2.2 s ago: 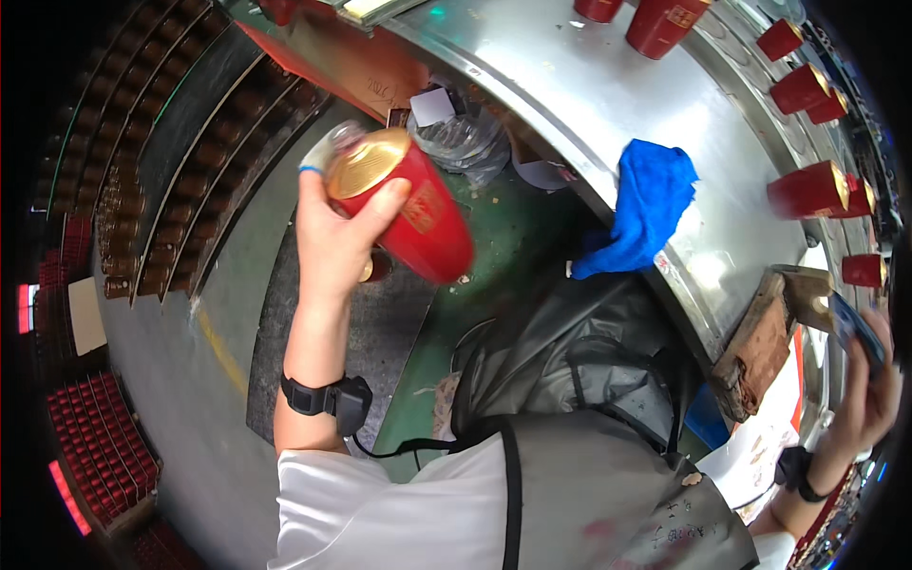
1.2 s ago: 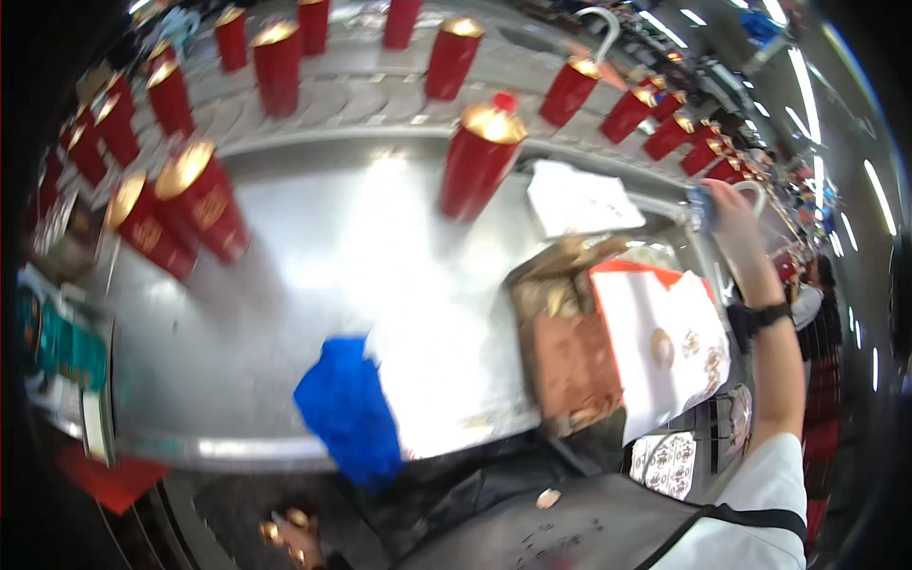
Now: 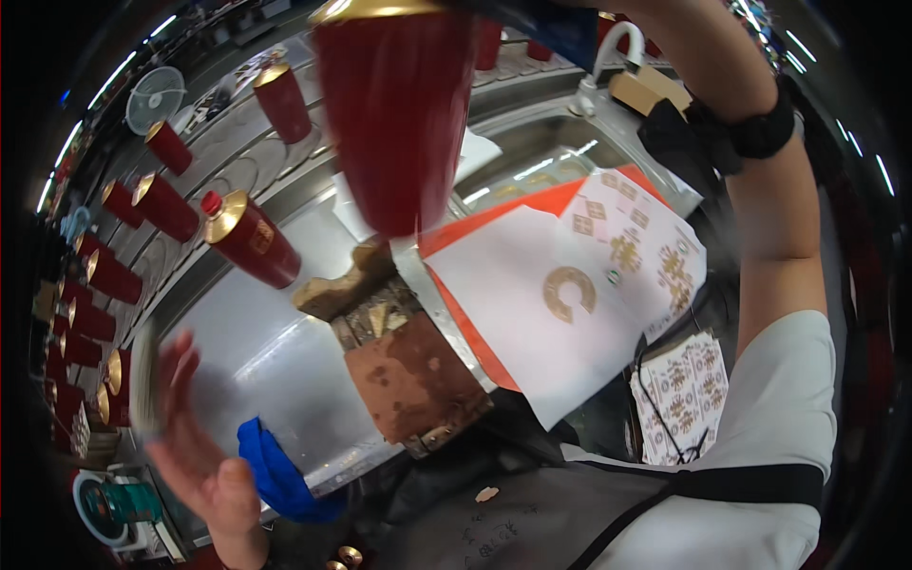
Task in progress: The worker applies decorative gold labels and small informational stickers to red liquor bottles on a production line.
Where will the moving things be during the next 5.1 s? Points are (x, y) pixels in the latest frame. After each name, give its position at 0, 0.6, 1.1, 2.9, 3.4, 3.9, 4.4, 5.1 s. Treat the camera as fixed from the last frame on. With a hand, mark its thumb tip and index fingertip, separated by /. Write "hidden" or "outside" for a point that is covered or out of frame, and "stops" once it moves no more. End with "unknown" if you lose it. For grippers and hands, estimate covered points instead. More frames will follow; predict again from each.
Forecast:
red bottle with gold shoulder: (395, 114) (284, 424) (292, 417) (248, 397) (251, 399) (284, 417) (261, 444) (261, 444)
C-shaped gold label: (569, 292) (569, 296) (565, 285) (536, 165) (493, 206) (338, 375) (240, 500) (247, 454)
dark blue squeegee card: (556, 28) (599, 269) (594, 250) (558, 151) (536, 190) (430, 371) (332, 537) (339, 460)
left hand: (236, 467)/(144, 340) (317, 458)/(261, 413) (328, 445)/(282, 404) (190, 404)/(213, 367) (296, 386)/(223, 404) (337, 427)/(231, 410) (236, 549)/(210, 443) (252, 471)/(178, 446)
right hand: outside (559, 288)/(534, 245) (557, 270)/(533, 222) (530, 149)/(534, 146) (502, 119)/(512, 112) (337, 337)/(330, 318) (252, 503)/(215, 434) (273, 431)/(235, 376)

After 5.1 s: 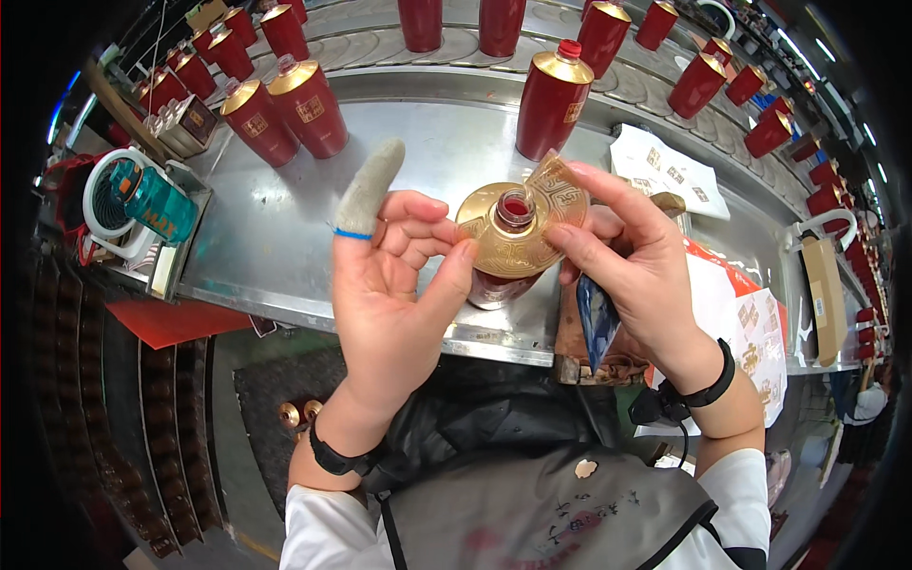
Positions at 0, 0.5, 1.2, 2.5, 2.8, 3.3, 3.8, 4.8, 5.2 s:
red bottle with gold shoulder: (504, 245) (504, 245) (506, 235) (506, 235) (504, 235) (504, 236) (506, 239) (510, 245) (522, 252)
C-shaped gold label: (527, 232) (519, 239) (512, 238) (508, 243) (509, 243) (509, 245) (510, 241) (517, 256) (536, 264)
dark blue squeegee card: (597, 316) (584, 325) (591, 312) (593, 309) (592, 305) (592, 304) (594, 287) (564, 298) (540, 343)
left hand: (464, 254)/(391, 156) (455, 243)/(401, 157) (472, 223)/(438, 171) (472, 223)/(451, 173) (475, 219)/(455, 172) (478, 224)/(458, 172) unknown
right hand: (556, 240)/(554, 166) (542, 257)/(553, 183) (544, 235)/(548, 218) (539, 239)/(545, 208) (542, 233)/(546, 200) (544, 231)/(549, 201) (542, 209)/(547, 206) (583, 324)/(567, 282) (570, 364)/(544, 330)

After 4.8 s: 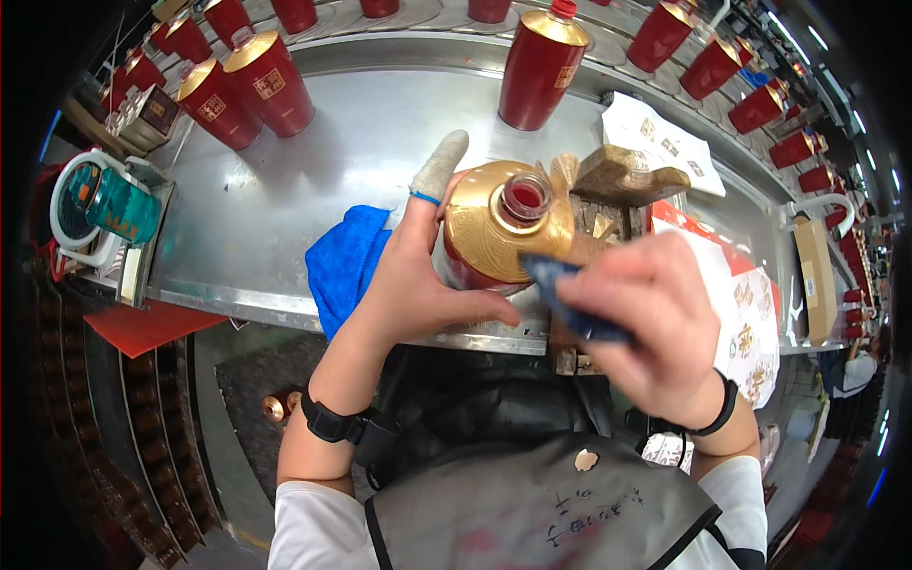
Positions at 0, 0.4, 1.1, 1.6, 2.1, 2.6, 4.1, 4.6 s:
red bottle with gold shoulder: (503, 231) (517, 238) (512, 242) (510, 244) (514, 245) (519, 244) (512, 239) (506, 243)
C-shaped gold label: (510, 242) (532, 251) (542, 258) (535, 258) (542, 258) (546, 259) (525, 256) (524, 248)
dark blue squeegee card: (570, 296) (542, 349) (649, 333) (570, 324) (541, 327) (496, 361) (583, 285) (563, 286)
left hand: (515, 289)/(454, 145) (553, 295)/(451, 150) (508, 254)/(466, 165) (534, 319)/(457, 152) (557, 316)/(453, 158) (545, 298)/(449, 159) (545, 347)/(445, 144) (533, 311)/(450, 124)
right hand: (589, 323)/(577, 282) (575, 369)/(550, 338) (639, 350)/(654, 322) (596, 361)/(566, 324) (583, 365)/(540, 320) (541, 387)/(499, 355) (606, 322)/(591, 278) (597, 320)/(586, 293)

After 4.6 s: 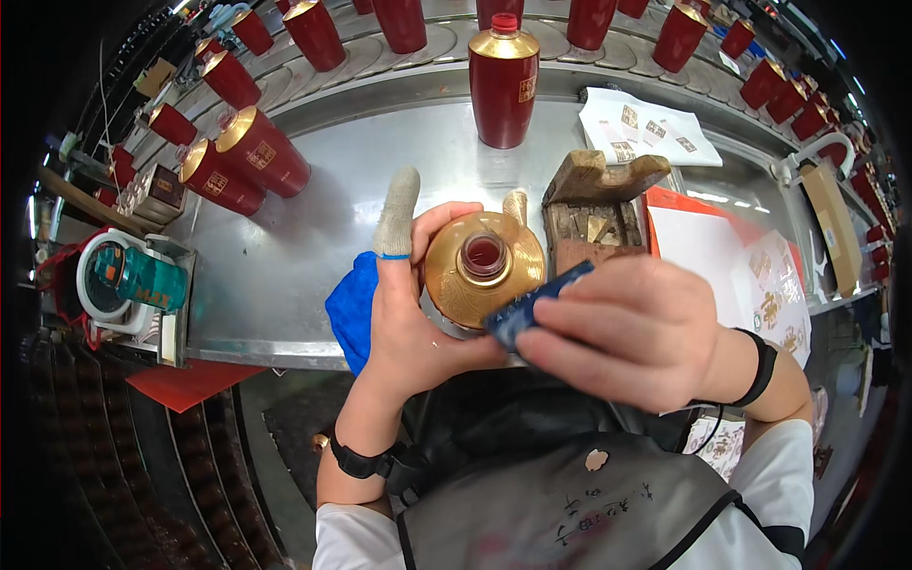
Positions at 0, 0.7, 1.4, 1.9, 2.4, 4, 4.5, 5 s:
red bottle with gold shoulder: (483, 272) (480, 273) (472, 262) (473, 260) (473, 253) stops
C-shaped gold label: (502, 274) (494, 276) (491, 265) (500, 246) (497, 243) (514, 247) (515, 242) (508, 248)
dark blue squeegee card: (536, 305) (629, 273) (595, 315) (579, 292) (587, 309) (585, 339) (584, 327) (588, 317)
left hand: (526, 329)/(409, 175) (502, 334)/(400, 172) (498, 269)/(431, 185) (516, 278)/(435, 190) (500, 279)/(422, 181) (486, 254)/(438, 185) (493, 270)/(443, 189) (465, 255)/(446, 188)
right hand: (579, 330)/(553, 310) (631, 236)/(606, 208) (530, 288)/(544, 258) (530, 245)/(526, 215) (513, 251)/(529, 241) (529, 276)/(530, 202) (531, 275)/(526, 186) (531, 268)/(524, 172)

